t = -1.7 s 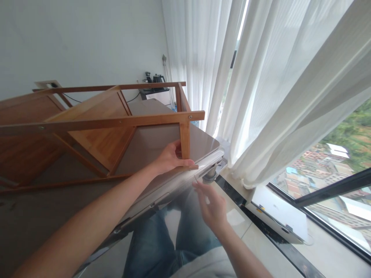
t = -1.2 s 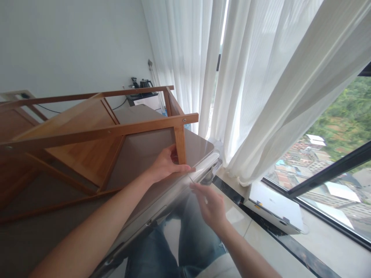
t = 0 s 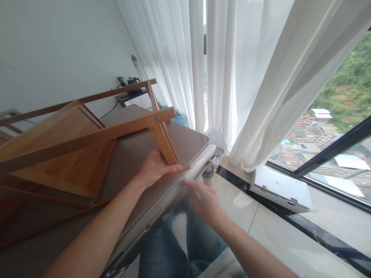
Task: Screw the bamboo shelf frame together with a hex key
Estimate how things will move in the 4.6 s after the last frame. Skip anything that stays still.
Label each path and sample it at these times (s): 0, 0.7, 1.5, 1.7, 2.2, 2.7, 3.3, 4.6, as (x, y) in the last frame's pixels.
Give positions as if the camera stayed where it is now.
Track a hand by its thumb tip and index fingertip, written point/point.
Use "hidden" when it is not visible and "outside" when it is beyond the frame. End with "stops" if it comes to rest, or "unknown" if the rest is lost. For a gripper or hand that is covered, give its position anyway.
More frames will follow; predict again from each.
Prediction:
bamboo shelf frame: (72, 152) (71, 152) (65, 155) (63, 156) (60, 158) stops
right hand: (190, 190)/(182, 183) (186, 186)/(188, 187) (182, 191)/(178, 188) (181, 192)/(178, 190) (187, 183)/(186, 184) (186, 183)/(189, 177) (181, 181)/(181, 193) unknown

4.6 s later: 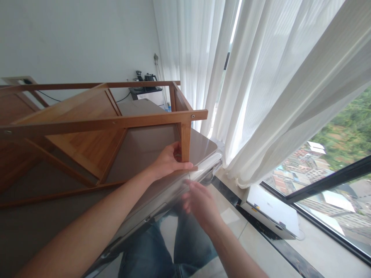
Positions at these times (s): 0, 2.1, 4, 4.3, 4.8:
bamboo shelf frame: (90, 134) (63, 156) (53, 137) (75, 132) (113, 116)
left hand: (194, 166)/(190, 154) (160, 204)/(155, 191) unknown

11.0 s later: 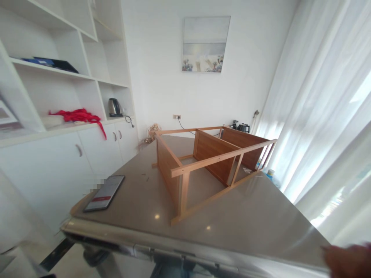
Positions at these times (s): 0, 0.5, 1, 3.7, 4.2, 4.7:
small metal screw: hidden (217, 196) (186, 176) hidden (181, 171) hidden

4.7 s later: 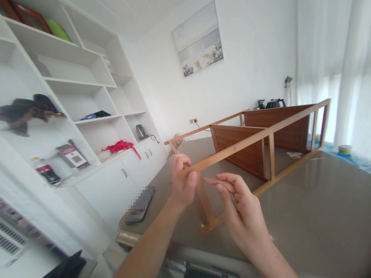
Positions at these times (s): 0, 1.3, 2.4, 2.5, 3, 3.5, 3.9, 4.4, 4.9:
bamboo shelf frame: (242, 153) (238, 152) (228, 153) (228, 153) (231, 152) (227, 151) (225, 151) (216, 151) (205, 152)
left hand: (194, 172)/(191, 169) (190, 176)/(192, 169) (188, 174)/(190, 170) (188, 173)/(189, 170) (195, 176)/(188, 163) (192, 174)/(196, 173) (194, 173)/(195, 170) (191, 180)/(183, 161) (187, 179)/(184, 156)
right hand: (219, 186)/(217, 180) (206, 179)/(201, 181) (198, 179)/(192, 181) (197, 178)/(193, 180) (198, 176)/(194, 173) (194, 187)/(196, 165) (204, 185)/(197, 181) (202, 190)/(199, 185) (206, 196)/(198, 184)

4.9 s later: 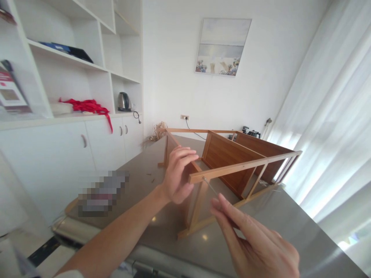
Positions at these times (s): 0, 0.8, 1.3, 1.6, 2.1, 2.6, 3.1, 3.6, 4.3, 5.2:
bamboo shelf frame: (227, 164) (212, 162) stops
left hand: (195, 185)/(199, 159) (209, 198)/(198, 159) (206, 187)/(199, 161) stops
right hand: (220, 213)/(220, 200) (218, 202)/(225, 189) (222, 201)/(225, 189) (220, 205)/(224, 195) (219, 210)/(217, 193) (221, 193)/(226, 182) (222, 202)/(222, 193) (222, 204)/(228, 189) (213, 210)/(215, 197) (220, 201)/(224, 189)

